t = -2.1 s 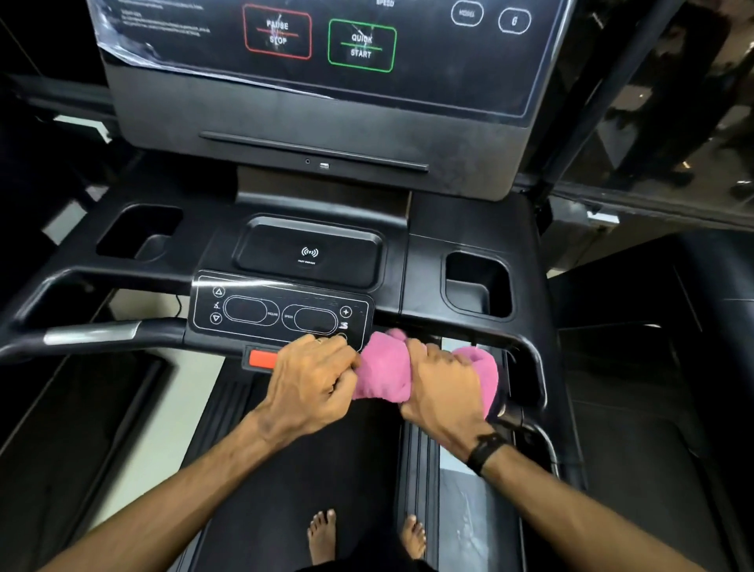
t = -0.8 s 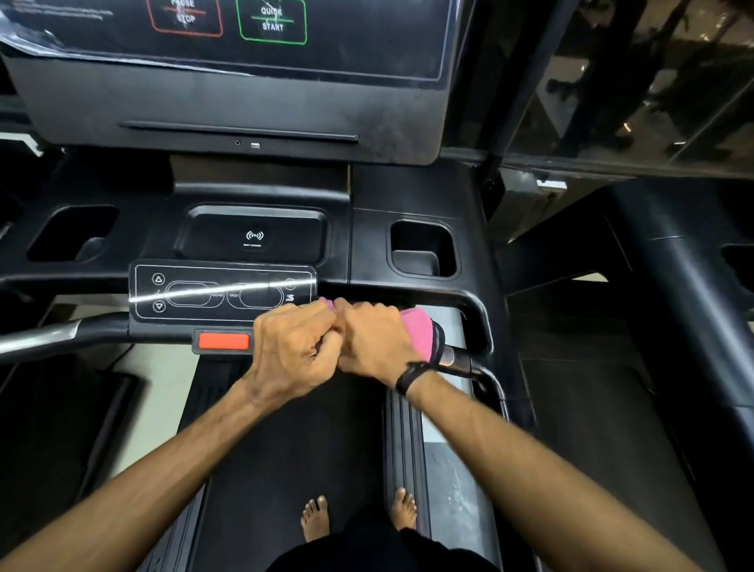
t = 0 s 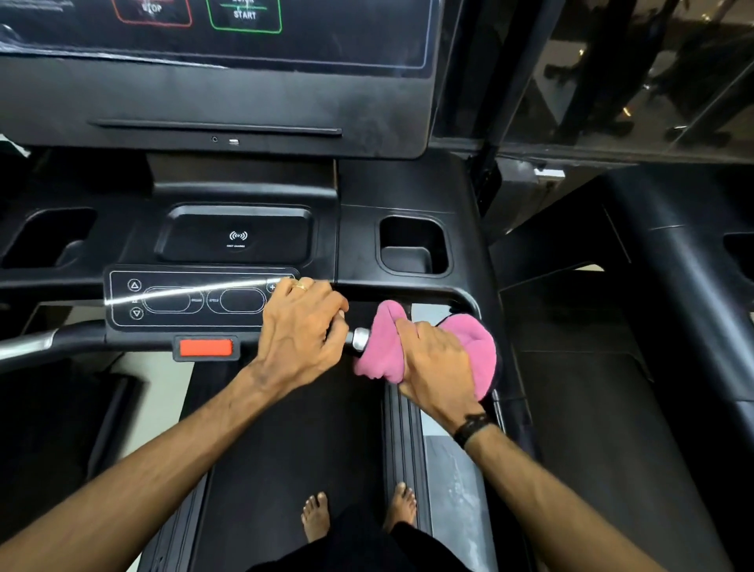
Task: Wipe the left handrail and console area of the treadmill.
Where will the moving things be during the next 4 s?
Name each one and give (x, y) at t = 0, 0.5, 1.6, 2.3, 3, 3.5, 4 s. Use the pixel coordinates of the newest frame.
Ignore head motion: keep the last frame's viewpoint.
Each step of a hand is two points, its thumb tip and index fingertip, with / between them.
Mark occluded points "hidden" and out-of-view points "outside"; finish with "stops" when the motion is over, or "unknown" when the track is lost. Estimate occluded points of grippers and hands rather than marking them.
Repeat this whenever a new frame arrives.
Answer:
pink microfiber cloth: (424, 346) (436, 352) (423, 346) (243, 312) (218, 315) (121, 315) (48, 347)
left hand: (335, 308)/(335, 308) (348, 319)/(344, 320) (350, 329)/(345, 328) (130, 350)/(95, 305) (17, 378)/outside outside outside
right hand: (403, 369)/(401, 337) (408, 367)/(410, 343) (392, 376)/(402, 322) (193, 363)/(174, 292) (207, 372)/(147, 318) (103, 370)/(81, 320) outside/(3, 346)

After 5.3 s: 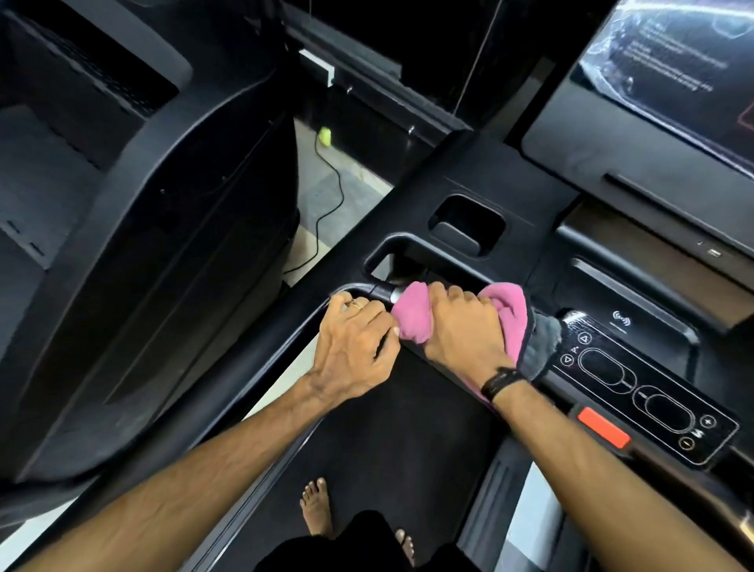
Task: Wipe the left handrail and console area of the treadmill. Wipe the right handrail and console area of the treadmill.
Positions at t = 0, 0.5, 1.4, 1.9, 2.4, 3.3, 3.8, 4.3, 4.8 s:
pink microfiber cloth: (477, 327) (505, 336) outside outside outside outside outside outside outside
left hand: (390, 321)/(385, 329) (422, 344)/(417, 353) outside outside outside outside outside outside outside
right hand: (425, 341)/(443, 309) (459, 361)/(460, 304) outside outside outside outside outside outside outside

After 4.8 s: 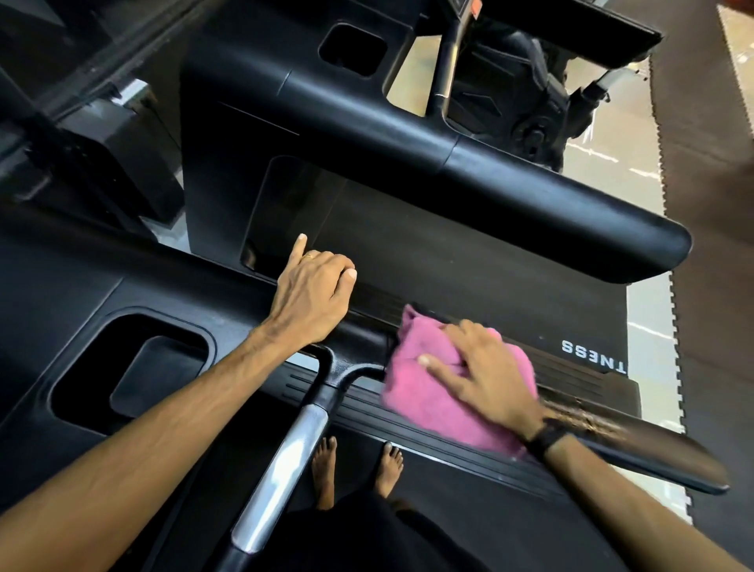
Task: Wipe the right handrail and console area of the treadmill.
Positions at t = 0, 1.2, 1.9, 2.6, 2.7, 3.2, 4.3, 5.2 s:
pink microfiber cloth: (454, 383) (440, 373) (482, 368) (531, 406) (555, 392) (553, 390) (582, 414) (550, 406)
left hand: (346, 268)/(345, 273) (332, 258)/(332, 264) (442, 301)/(431, 307) (448, 317)/(427, 317) (450, 316)/(427, 317) (451, 313)/(426, 317) (458, 319)/(431, 321) (495, 346)/(467, 332)
right hand: (429, 344)/(444, 341) (419, 340)/(434, 346) (453, 324)/(469, 338) (525, 364)/(537, 377) (530, 354)/(549, 368) (501, 346)/(518, 362) (556, 362)/(577, 388) (537, 372)/(551, 389)

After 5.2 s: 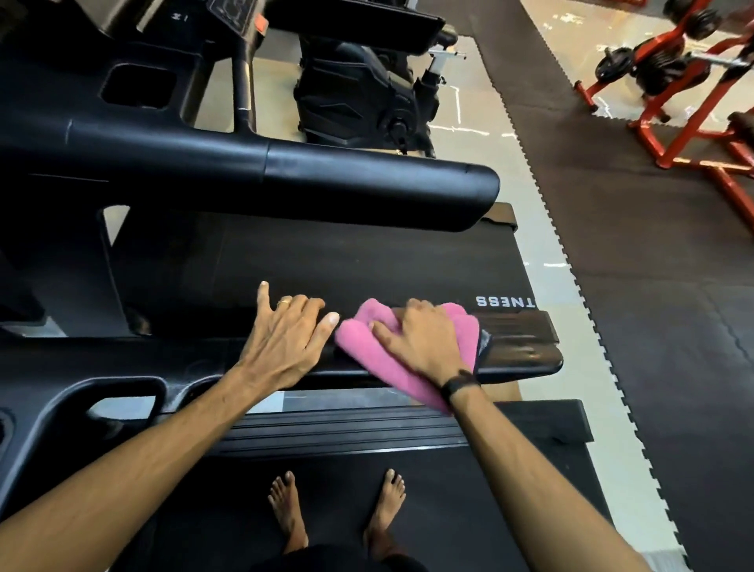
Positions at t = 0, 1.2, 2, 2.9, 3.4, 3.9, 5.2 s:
pink microfiber cloth: (406, 351) (403, 347) (519, 352) (470, 338) (505, 336) (543, 349) (342, 350)
left hand: (332, 316)/(317, 314) (310, 306)/(300, 314) (394, 314)/(362, 314) (396, 317)/(361, 312) (398, 317)/(364, 306) (397, 318)/(362, 309) (297, 308)/(282, 303)
right hand: (383, 326)/(407, 336) (379, 327)/(394, 333) (489, 316)/(506, 332) (440, 315)/(456, 323) (467, 314)/(471, 321) (517, 316)/(534, 332) (277, 338)/(282, 319)

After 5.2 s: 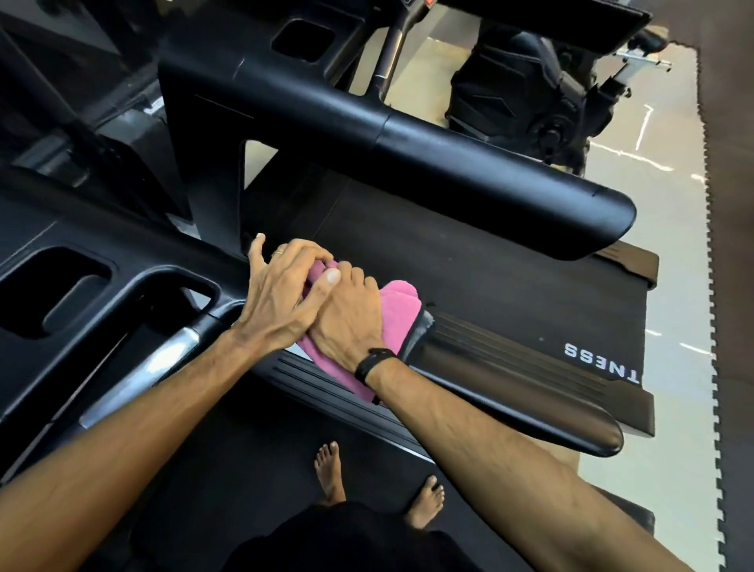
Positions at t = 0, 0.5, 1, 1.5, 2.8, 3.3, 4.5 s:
pink microfiber cloth: (371, 328) (506, 396) (562, 412) (538, 390) (590, 418) (598, 436) (594, 441)
left hand: (336, 269)/(331, 262) (485, 320)/(471, 309) (548, 353)/(511, 338) (550, 355)/(510, 334) (555, 416)/(546, 383) (588, 464)/(589, 382) (594, 434)/(602, 384)
right hand: (316, 292)/(329, 278) (493, 355)/(501, 362) (556, 366)/(561, 378) (517, 350)/(515, 354) (630, 428)/(619, 429) (634, 449)/(605, 420) (614, 422)/(622, 420)

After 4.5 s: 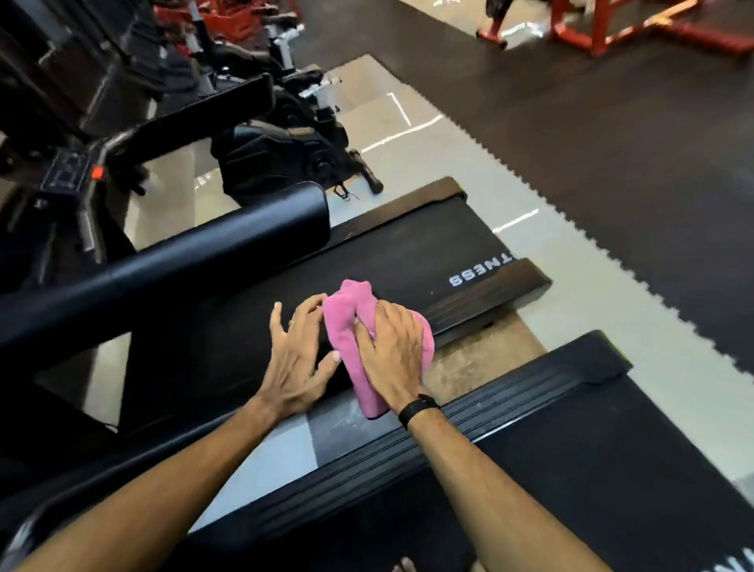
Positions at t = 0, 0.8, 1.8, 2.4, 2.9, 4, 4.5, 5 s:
pink microfiber cloth: (369, 344) (329, 374) (329, 364) (338, 374) (255, 425) (283, 420) (306, 412) (350, 387)
left hand: (339, 344)/(331, 308) (249, 376)/(243, 362) (307, 437)/(269, 466) (365, 453)/(342, 499) (371, 480)/(355, 510) (325, 503)/(330, 534) (358, 466)/(350, 510) (378, 472)/(377, 514)
right hand: (367, 321)/(370, 314) (320, 402)/(298, 371) (354, 383)/(310, 390) (361, 407)/(314, 421) (290, 437)/(275, 433) (308, 437)/(295, 442) (352, 410)/(328, 413) (385, 395)/(360, 395)

